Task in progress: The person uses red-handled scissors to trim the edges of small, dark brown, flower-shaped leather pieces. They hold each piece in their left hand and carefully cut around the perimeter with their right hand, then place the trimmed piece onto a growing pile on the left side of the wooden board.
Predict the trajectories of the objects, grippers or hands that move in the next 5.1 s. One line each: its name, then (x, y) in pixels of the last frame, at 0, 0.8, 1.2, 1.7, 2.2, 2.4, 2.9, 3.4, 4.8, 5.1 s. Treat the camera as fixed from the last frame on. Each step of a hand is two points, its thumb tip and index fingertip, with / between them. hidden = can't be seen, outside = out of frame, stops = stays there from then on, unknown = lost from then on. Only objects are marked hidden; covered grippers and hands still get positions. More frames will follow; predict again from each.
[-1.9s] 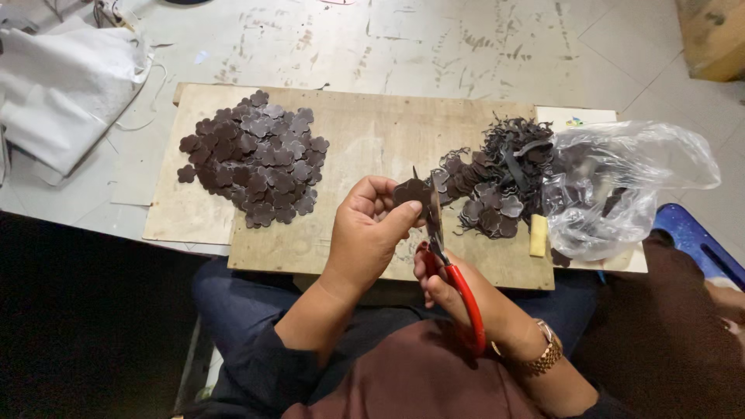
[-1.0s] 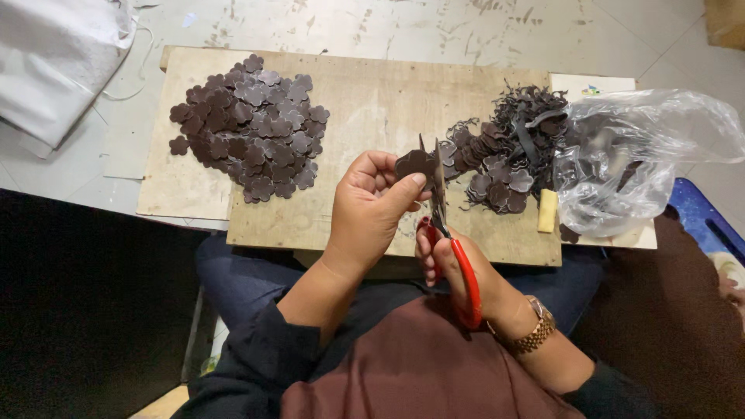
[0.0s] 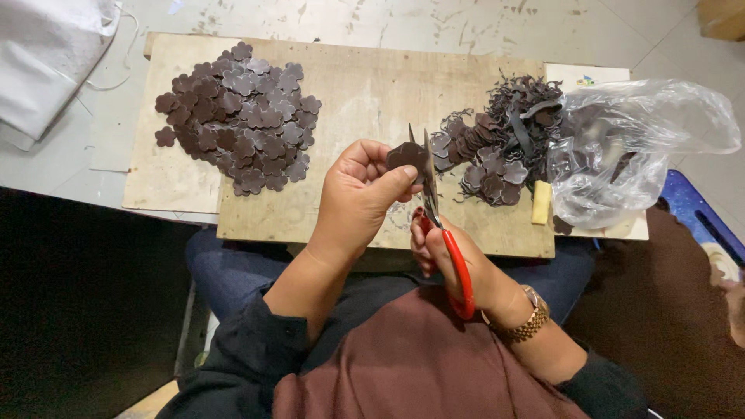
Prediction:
left hand: (407, 168)/(398, 160) (391, 172)/(382, 164) (390, 170)/(380, 167) (393, 166)/(382, 164) (397, 165)/(386, 163) (398, 168)/(389, 165) (403, 170)/(395, 168) stops
right hand: (433, 232)/(420, 248) (428, 234)/(420, 255) (424, 235)/(409, 258) (426, 219)/(413, 252) (426, 218)/(410, 251) (429, 223)/(405, 250) (432, 233)/(404, 249) (431, 227)/(418, 248) (434, 221)/(417, 214) (432, 223)/(407, 223)

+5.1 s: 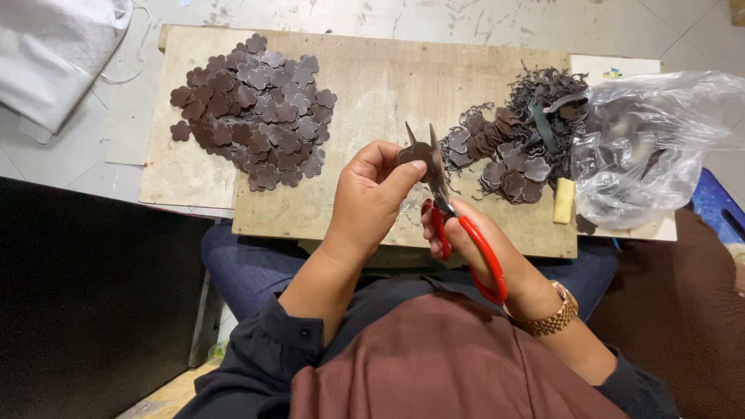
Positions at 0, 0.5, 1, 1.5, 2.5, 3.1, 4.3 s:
dark brown leather flower piece: (416, 158) (420, 166) (417, 167) stops
left hand: (418, 163)/(415, 162) (417, 168)/(416, 166) (417, 174)/(414, 170) (418, 173)/(416, 172) (418, 172)/(416, 172) (420, 173)/(416, 179) (412, 166)/(412, 170)
right hand: (452, 222)/(424, 221) (464, 228)/(419, 224) (455, 229)/(422, 232) (458, 226)/(417, 226) (454, 220)/(418, 231) (448, 211)/(425, 232) (446, 210)/(427, 235)

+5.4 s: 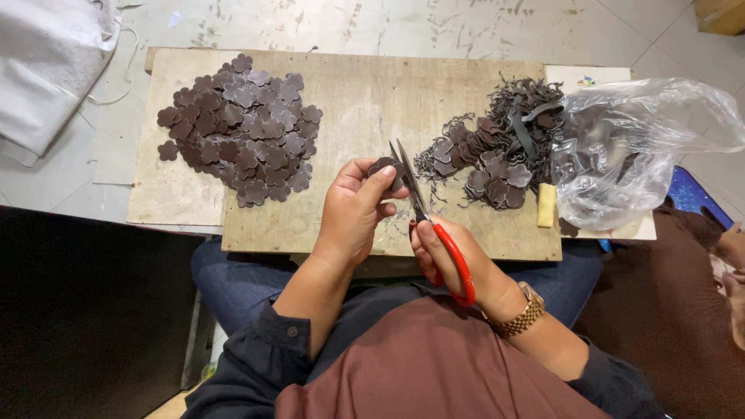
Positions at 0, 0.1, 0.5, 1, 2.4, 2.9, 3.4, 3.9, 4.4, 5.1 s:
left hand: (387, 170)/(386, 167) (385, 169)/(384, 164) (392, 175)/(386, 173) (397, 180)/(390, 179) (398, 183)/(390, 182) (393, 186)/(387, 184) (391, 186)/(382, 186) (390, 185)/(383, 185) (387, 185)/(381, 179) (384, 181)/(379, 178)
right hand: (423, 221)/(423, 252) (424, 223)/(422, 252) (421, 226)/(413, 245) (423, 227)/(408, 241) (429, 234)/(401, 240) (426, 232)/(411, 249) (426, 241)/(406, 250) (425, 230)/(412, 254) (418, 235)/(416, 255) (420, 229)/(418, 255)

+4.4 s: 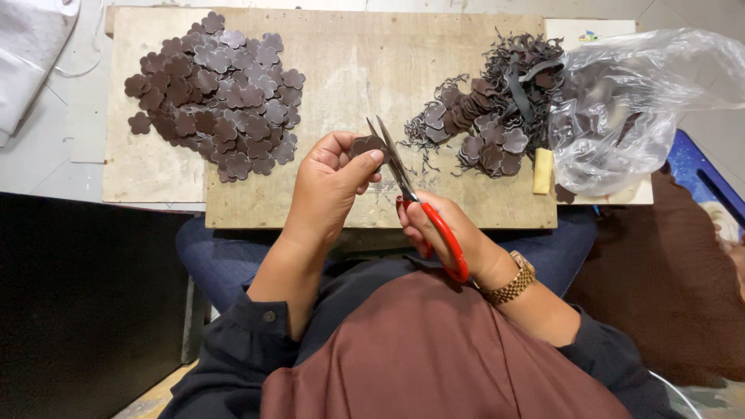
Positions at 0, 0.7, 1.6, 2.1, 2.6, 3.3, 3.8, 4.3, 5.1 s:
dark brown leather flower piece: (369, 150) (371, 143) (372, 153) (373, 145) (374, 140) (378, 145) (385, 155) (381, 156) (391, 164)
left hand: (376, 153)/(370, 147) (373, 149)/(368, 146) (378, 159)/(379, 161) (372, 153)/(377, 157) (374, 149)/(375, 159) (372, 152)/(370, 150) (383, 161)/(380, 158) (380, 156)/(380, 154) (387, 161)/(386, 161)
right hand: (410, 205)/(408, 226) (412, 200)/(411, 226) (414, 208)/(403, 226) (411, 205)/(406, 227) (409, 205)/(404, 225) (408, 209)/(397, 224) (419, 213)/(388, 225) (411, 203)/(390, 220) (424, 211)/(387, 223)

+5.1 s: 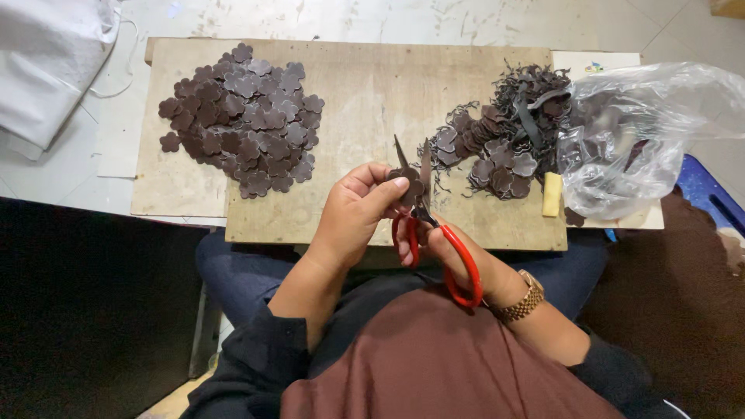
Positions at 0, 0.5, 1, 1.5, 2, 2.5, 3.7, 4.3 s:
dark brown leather flower piece: (404, 185) (406, 184) (404, 183) (396, 184) (390, 181) (383, 183) stops
left hand: (400, 182)/(399, 182) (402, 184)/(399, 185) (400, 183)/(399, 181) (391, 180)/(390, 178) (388, 181)/(386, 178) (385, 178)/(384, 185) stops
right hand: (436, 230)/(399, 242) (434, 223)/(407, 241) (429, 219)/(414, 241) (425, 222)/(417, 245) (423, 221)/(423, 247) (420, 235)/(404, 245) (420, 231)/(410, 250) (417, 229)/(415, 252)

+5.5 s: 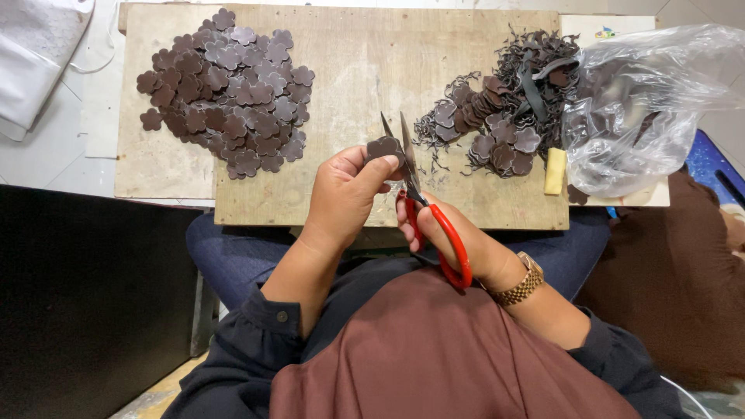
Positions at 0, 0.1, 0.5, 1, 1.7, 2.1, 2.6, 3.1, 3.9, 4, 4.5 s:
left hand: (388, 159)/(399, 159) (388, 159)/(398, 160) (387, 157)/(396, 156) (383, 154)/(394, 153) (377, 154)/(387, 156) (382, 159)/(390, 162) (379, 156)/(386, 160) (379, 155)/(386, 158) (374, 153)/(380, 161) (376, 154)/(380, 162) (383, 162)/(387, 169)
right hand: (421, 212)/(401, 222) (420, 207)/(403, 221) (422, 202)/(412, 224) (416, 206)/(405, 226) (416, 205)/(410, 230) (418, 208)/(413, 230) (417, 213)/(416, 232) (417, 210)/(411, 230) stops

